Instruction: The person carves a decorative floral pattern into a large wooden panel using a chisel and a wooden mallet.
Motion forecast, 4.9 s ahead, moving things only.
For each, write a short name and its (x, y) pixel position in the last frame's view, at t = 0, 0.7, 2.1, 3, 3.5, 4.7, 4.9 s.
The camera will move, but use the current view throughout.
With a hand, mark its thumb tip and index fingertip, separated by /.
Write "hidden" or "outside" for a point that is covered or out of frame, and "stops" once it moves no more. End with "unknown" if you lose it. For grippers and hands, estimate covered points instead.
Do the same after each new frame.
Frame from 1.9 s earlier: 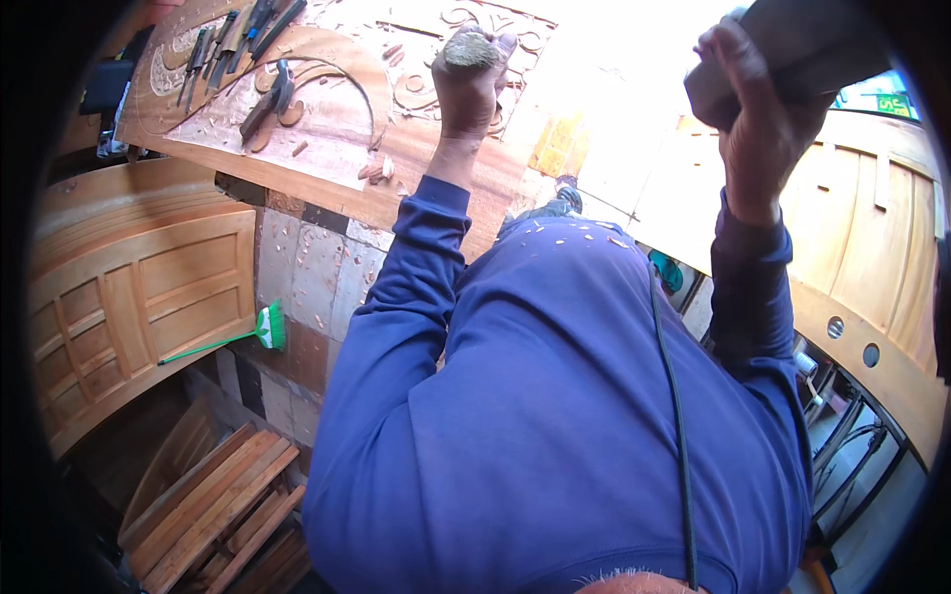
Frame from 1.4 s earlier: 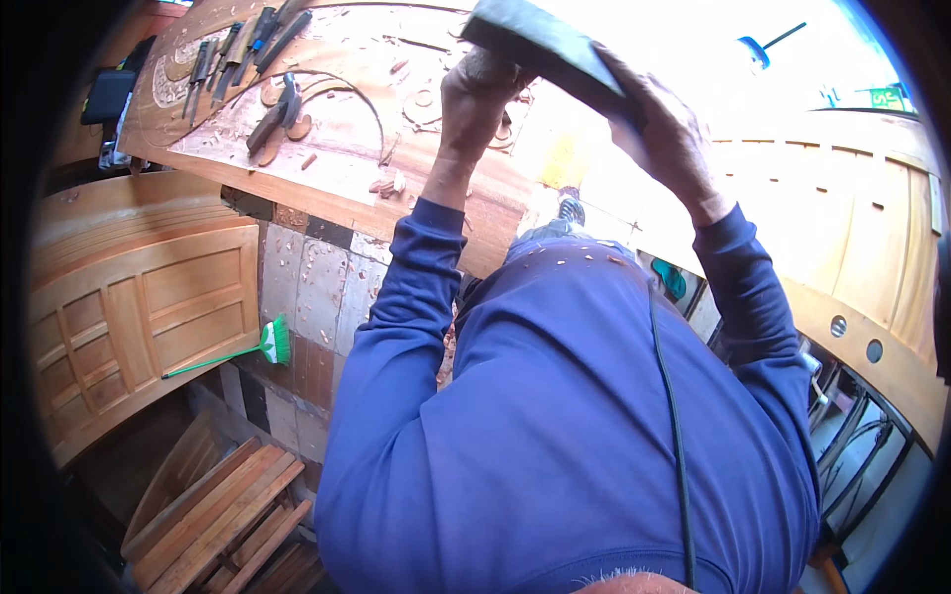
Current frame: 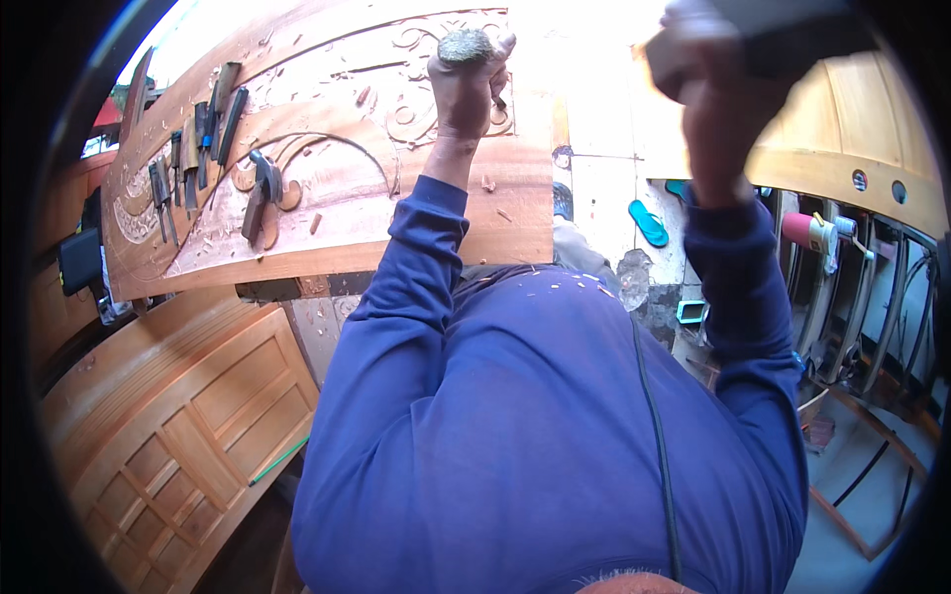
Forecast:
dark wooden block mallet: (765, 42) (682, 97) (675, 89) (580, 62) (497, 52) (513, 52) (599, 37)
narrow wooden-handled chisel: (471, 59) (468, 51) (420, 62) (431, 92) (464, 104) (477, 99) (470, 48)
left hand: (513, 40)/(496, 65) (497, 30)/(481, 50) (442, 25)/(441, 51) (455, 61)/(442, 79) (475, 55)/(475, 62) (501, 65)/(503, 70) (489, 30)/(488, 45)
right hand: (651, 10)/outside (645, 170)/(696, 114) (642, 160)/(689, 100) unknown

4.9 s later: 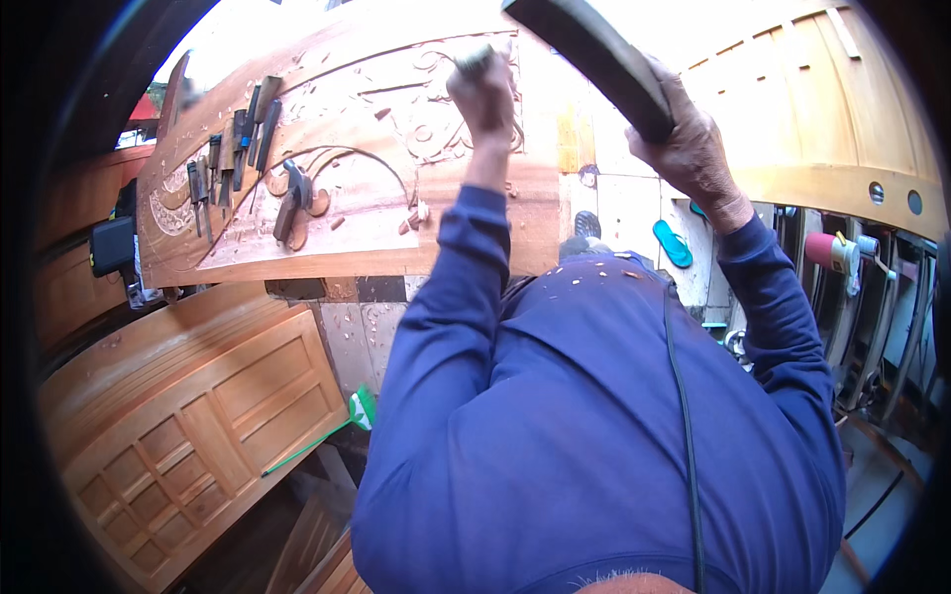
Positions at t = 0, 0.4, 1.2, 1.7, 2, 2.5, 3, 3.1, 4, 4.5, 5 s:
dark wooden block mallet: (591, 56) (777, 58) (576, 59) (778, 57) (826, 13) (518, 43) (667, 183) (679, 235) (672, 209) (664, 268) (666, 289)
narrow wooden-handled chisel: (478, 71) (462, 89) (491, 69) (471, 81) (470, 98) (489, 96) (371, 286) (412, 277) (458, 251) (484, 239) (487, 253)
left hand: (495, 54)/(494, 68) (492, 68)/(481, 89) (523, 53)/(520, 68) (501, 63)/(493, 81) (497, 73)/(496, 90) (523, 81)/(520, 90) (381, 232)/(381, 242) (430, 241)/(408, 232) (488, 246)/(438, 221) (496, 251)/(447, 222) (496, 260)/(450, 224)
right hand: (632, 128)/(631, 61) (715, 60)/(717, 37) (627, 129)/(622, 54) (728, 58)/(742, 44) unknown

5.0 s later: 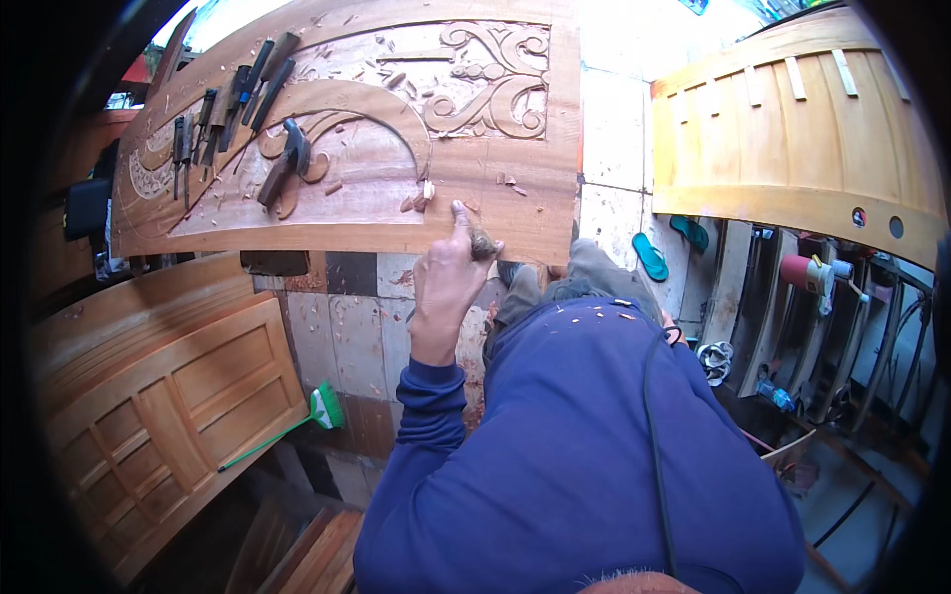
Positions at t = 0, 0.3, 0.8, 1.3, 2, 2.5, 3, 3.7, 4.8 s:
dark wooden block mallet: (648, 297) (642, 280) (638, 218) (644, 230) (635, 245) (633, 256) (633, 257) (628, 265) (641, 228)
narrow wooden-handled chisel: (477, 247) (475, 248) (474, 243) (475, 237) (446, 175) (343, 127) (327, 108) (334, 124) (334, 124)
wide wooden-handled chisel: (276, 61) (276, 61) (276, 61) (276, 61) (276, 61) (276, 61) (276, 61) (273, 54) (487, 24)
left hand: (500, 248)/(455, 207) (497, 246)/(449, 209) (500, 234)/(447, 209) (500, 230)/(453, 216) (480, 166)/(434, 134) (354, 110)/(329, 95) (342, 98)/(314, 82) (273, 63)/(263, 46) (498, 4)/(500, 8)
right hand: (651, 331)/(666, 309) (647, 309)/(661, 286) (654, 254)/(658, 223) (656, 265)/(664, 231) (647, 285)/(659, 247) (639, 294)/(655, 257) (631, 290)/(650, 256) (632, 308)/(652, 272) (643, 274)/(664, 234)

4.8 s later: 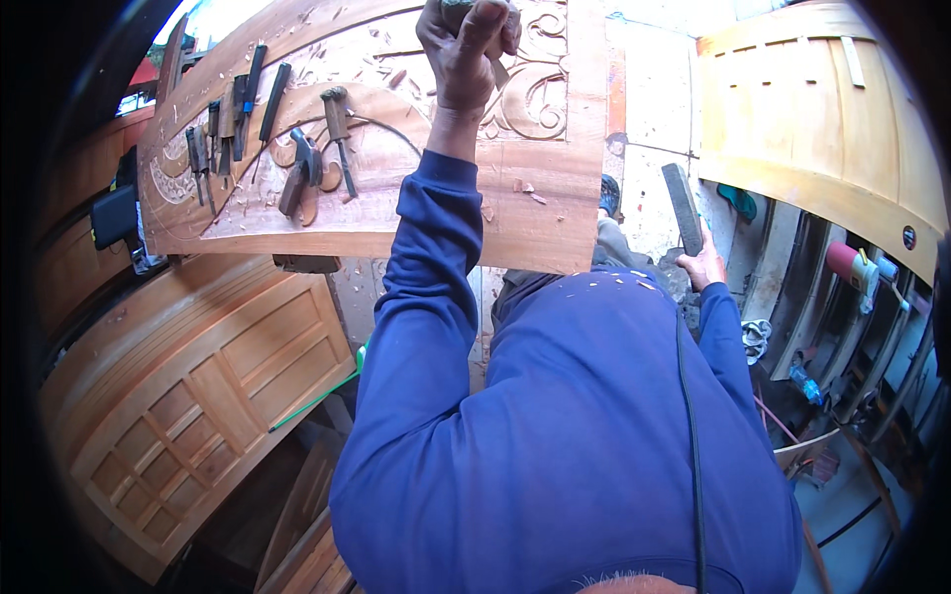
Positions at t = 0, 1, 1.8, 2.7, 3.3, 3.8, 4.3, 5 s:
dark wooden block mallet: (682, 211) (735, 177) (682, 63) (585, 27) (778, 70) (647, 21) (577, 46) (855, 126)
wide wooden-handled chisel: (475, 27) (502, 31) (530, 11) (507, 46) (489, 44) (494, 42) (495, 77) (490, 52)
left hand: (483, 3)/outside outside/(520, 11) (565, 17)/(549, 17) (555, 52)/(551, 23) (548, 49)/(525, 50) (552, 58)/(527, 56) (537, 61)/(522, 38) (551, 64)/(523, 66)
right hand: (680, 261)/(706, 219) (710, 227)/(756, 190) (693, 101)/(721, 14) (681, 97)/(661, 5) (678, 76)/(692, 15) (686, 97)/outside (659, 86)/(643, 34) unknown

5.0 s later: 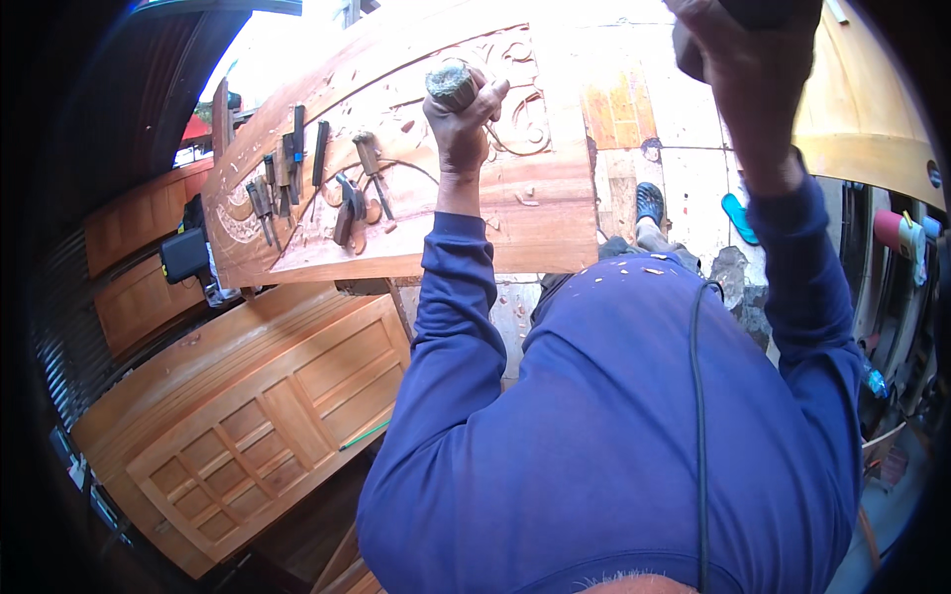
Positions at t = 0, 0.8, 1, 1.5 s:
dark wooden block mallet: (736, 22) (733, 21) (761, 16) (501, 72)
wide wooden-handled chisel: (458, 92) (462, 97) (455, 88) (482, 120)
left hand: (507, 89)/(486, 97) (510, 95)/(495, 99) (492, 75)/(479, 74) (519, 105)/(513, 85)
right hand: (655, 43)/outside (681, 31)/outside unknown

